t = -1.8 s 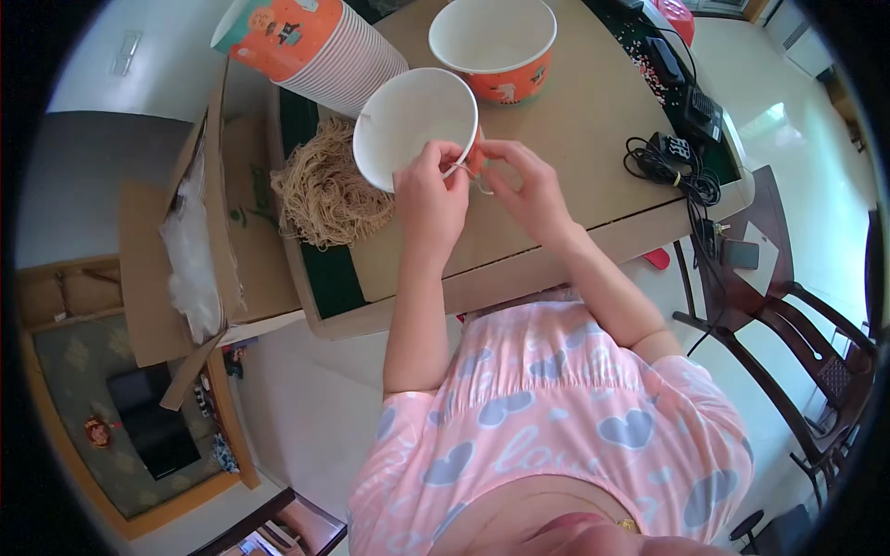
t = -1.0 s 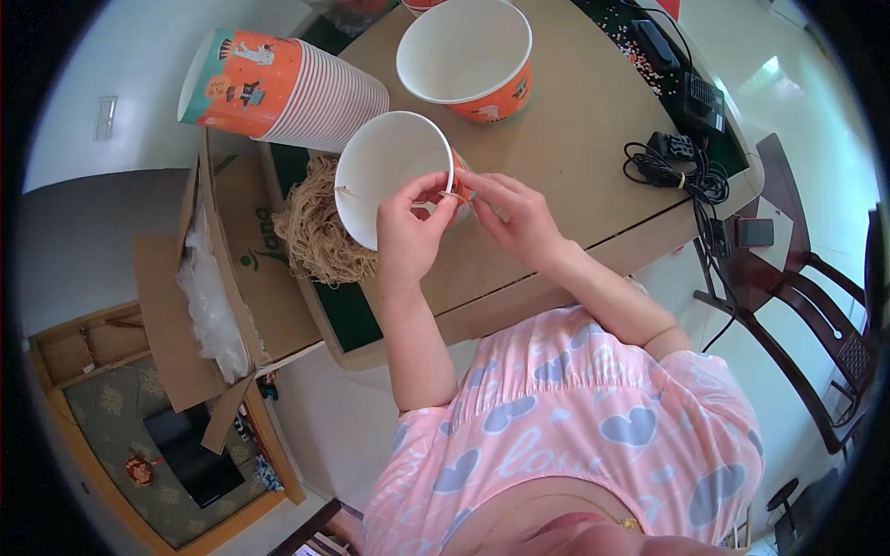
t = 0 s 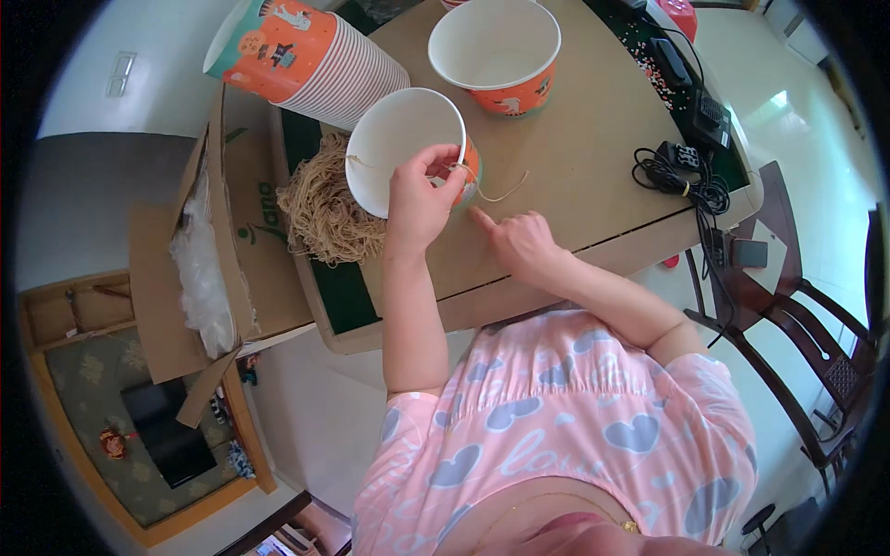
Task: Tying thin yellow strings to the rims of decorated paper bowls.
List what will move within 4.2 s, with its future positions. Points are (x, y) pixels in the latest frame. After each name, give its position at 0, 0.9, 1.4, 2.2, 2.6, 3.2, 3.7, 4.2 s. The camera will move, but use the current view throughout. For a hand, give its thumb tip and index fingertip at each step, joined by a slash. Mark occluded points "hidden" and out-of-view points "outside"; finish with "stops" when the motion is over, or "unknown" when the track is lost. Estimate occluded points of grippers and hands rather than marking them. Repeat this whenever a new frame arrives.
orange decorated paper bowl: (412, 153) (392, 232) (394, 227) (407, 176) (411, 180) (412, 174) (411, 182) (401, 178)
thin yellow string: (476, 182) (458, 267) (452, 261) (468, 205) (467, 212) (465, 206) (490, 181) (430, 250)
left hand: (463, 169)/(461, 151) (447, 271)/(442, 253) (450, 264)/(445, 246) (465, 209)/(461, 194) (458, 211)/(457, 195) (454, 206)/(453, 189) (462, 214)/(460, 199) (437, 228)/(426, 203)
right hand: (500, 244)/(480, 208) (536, 193)/(516, 167) (516, 212)/(489, 179) (593, 90)/(601, 86) (486, 241)/(477, 236) (471, 238)/(467, 236) (578, 131)/(562, 117) (520, 221)/(513, 197)

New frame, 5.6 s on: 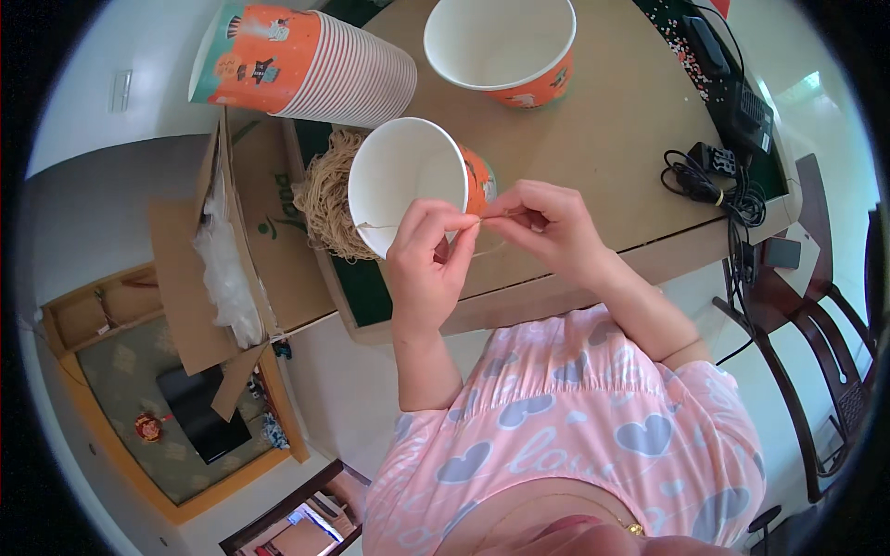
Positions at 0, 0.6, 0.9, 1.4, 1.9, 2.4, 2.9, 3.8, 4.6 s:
orange decorated paper bowl: (417, 186) (417, 186) (417, 186) (421, 184) (430, 180) (429, 180) (425, 187) (426, 202) (438, 227)
thin yellow string: (470, 222) (474, 227) (474, 222) (454, 237) (462, 215) (467, 196) (472, 196) (428, 199) (493, 224)
left hand: (473, 227)/(470, 221) (479, 229)/(471, 221) (476, 220)/(465, 222) (459, 196)/(453, 177) (449, 211)/(452, 197) (460, 199)/(461, 179) (470, 198)/(470, 186) (379, 191)/(374, 169) (484, 229)/(477, 222)
right hand: (493, 225)/(493, 214) (493, 228)/(491, 223) (490, 225)/(489, 217) (492, 188)/(499, 182) (494, 199)/(497, 191) (491, 191)/(495, 184) (491, 194)/(496, 186) (496, 214)/(497, 203) (511, 226)/(508, 211)

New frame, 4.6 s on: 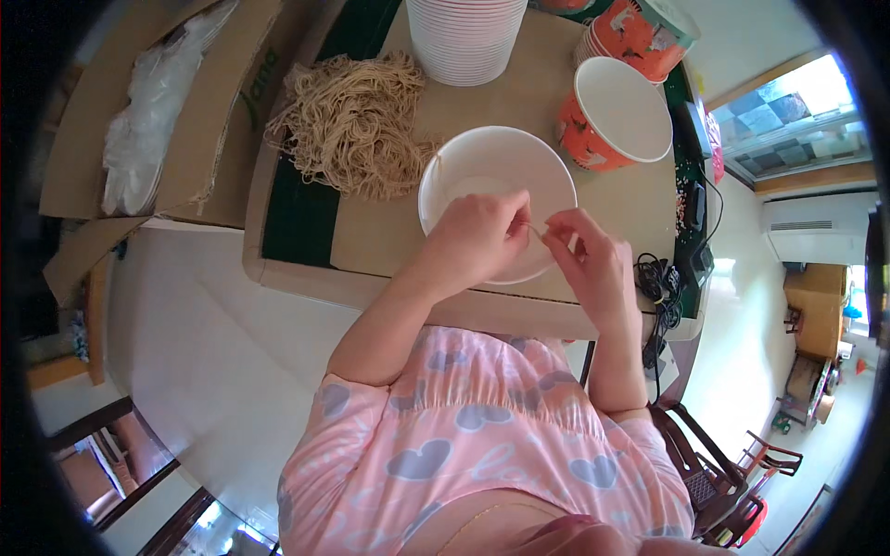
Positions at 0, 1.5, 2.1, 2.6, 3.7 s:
orange decorated paper bowl: (498, 203) (515, 231) (506, 222) (503, 220) (498, 192)
thin yellow string: (535, 231) (576, 254) (568, 253) (553, 254) (553, 231)
left hand: (522, 229)/(517, 220) (553, 275)/(545, 268) (541, 264)/(533, 256) (503, 219)/(507, 207) (545, 236)/(534, 233)
right hand: (553, 241)/(558, 228) (613, 210)/(602, 194) (633, 231)/(644, 245) (580, 228)/(577, 219) (574, 224)/(573, 222)

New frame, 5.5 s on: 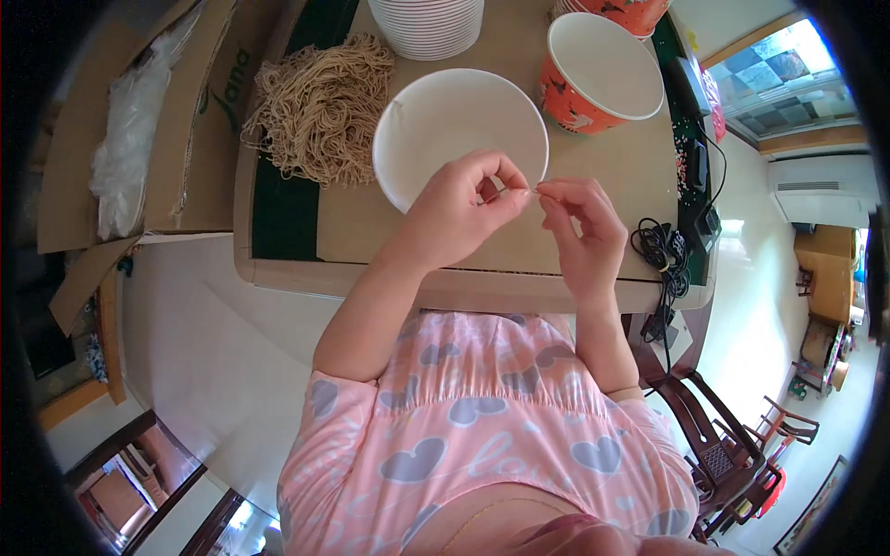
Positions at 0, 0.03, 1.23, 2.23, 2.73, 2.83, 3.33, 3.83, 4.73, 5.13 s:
thin yellow string: (534, 192) (535, 191) (522, 200) (492, 198) (508, 203) (509, 203) (505, 196) (494, 192) stops
left hand: (525, 197)/(520, 196) (524, 193)/(520, 194) (512, 196)/(521, 183) (492, 197)/(491, 188) (494, 201)/(494, 193) (495, 199)/(495, 192) (488, 196)/(490, 185) (477, 191)/(479, 180) stops
right hand: (538, 202)/(543, 194) (537, 203)/(542, 196) (527, 197)/(534, 193) (510, 206)/(514, 192) (515, 209)/(521, 184) (520, 210)/(526, 190) (512, 209)/(510, 180) (509, 200)/(516, 192) (503, 199)/(510, 191) (498, 200)/(503, 192)

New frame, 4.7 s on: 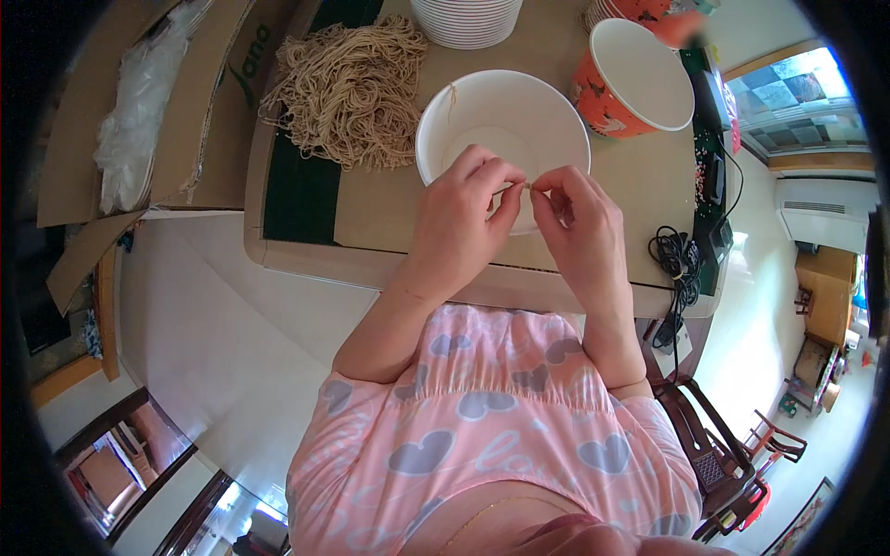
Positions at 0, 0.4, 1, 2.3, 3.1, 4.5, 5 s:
thin yellow string: (527, 185) (525, 186) (523, 185) (522, 178) (526, 181) (537, 186) (568, 169)
left hand: (512, 188)/(516, 177) (511, 188)/(515, 176) (513, 185)/(511, 175) (512, 175)/(512, 170) (515, 180)/(512, 173) (527, 189)/(516, 183) (554, 150)/(540, 157)
right hand: (539, 196)/(546, 189) (533, 197)/(539, 189) (532, 198)/(541, 185) (528, 191)/(531, 184) (533, 195)/(540, 184) (552, 183)/(557, 178) (574, 203)/(586, 198)

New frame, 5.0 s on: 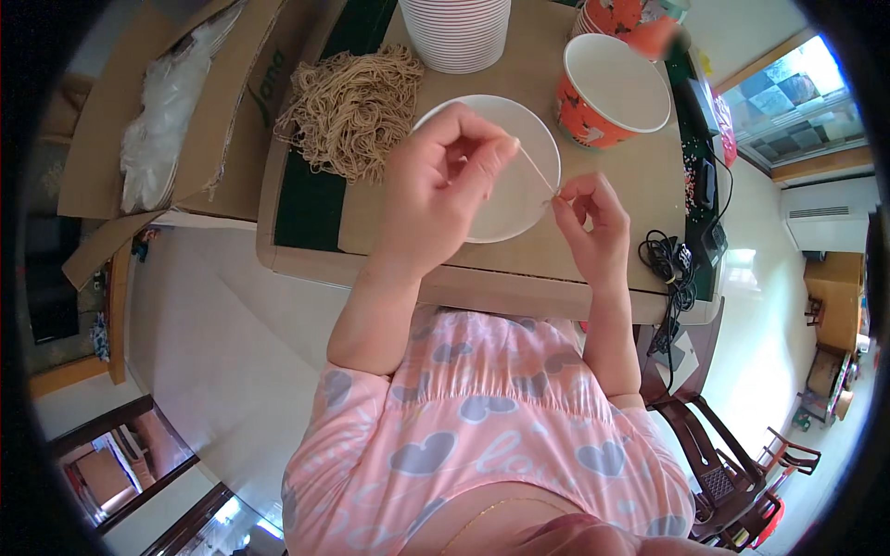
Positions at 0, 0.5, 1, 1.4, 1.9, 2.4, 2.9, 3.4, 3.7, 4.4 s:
orange decorated paper bowl: (485, 168) (480, 190) (492, 196) (510, 226) (508, 238) (493, 262) (687, 7) outside outside outside
thin yellow string: (537, 170) (568, 184) (530, 156) (533, 138) (583, 237) (544, 190) hidden hidden hidden hidden
left hand: (511, 146)/(501, 154) (555, 171)/(549, 167) (461, 147)/(449, 133) (468, 155)/(463, 151) (454, 187)/(462, 186) (450, 191)/(455, 186) (435, 175)/(437, 172) (437, 164)/(439, 162) (444, 157)/(446, 156) (436, 51)/(443, 42)
right hand: (552, 206)/(563, 200) (547, 207)/(546, 190) (627, 168)/(606, 179) (579, 139)/(569, 134) (542, 196)/(533, 186) (541, 202)/(528, 184) unknown

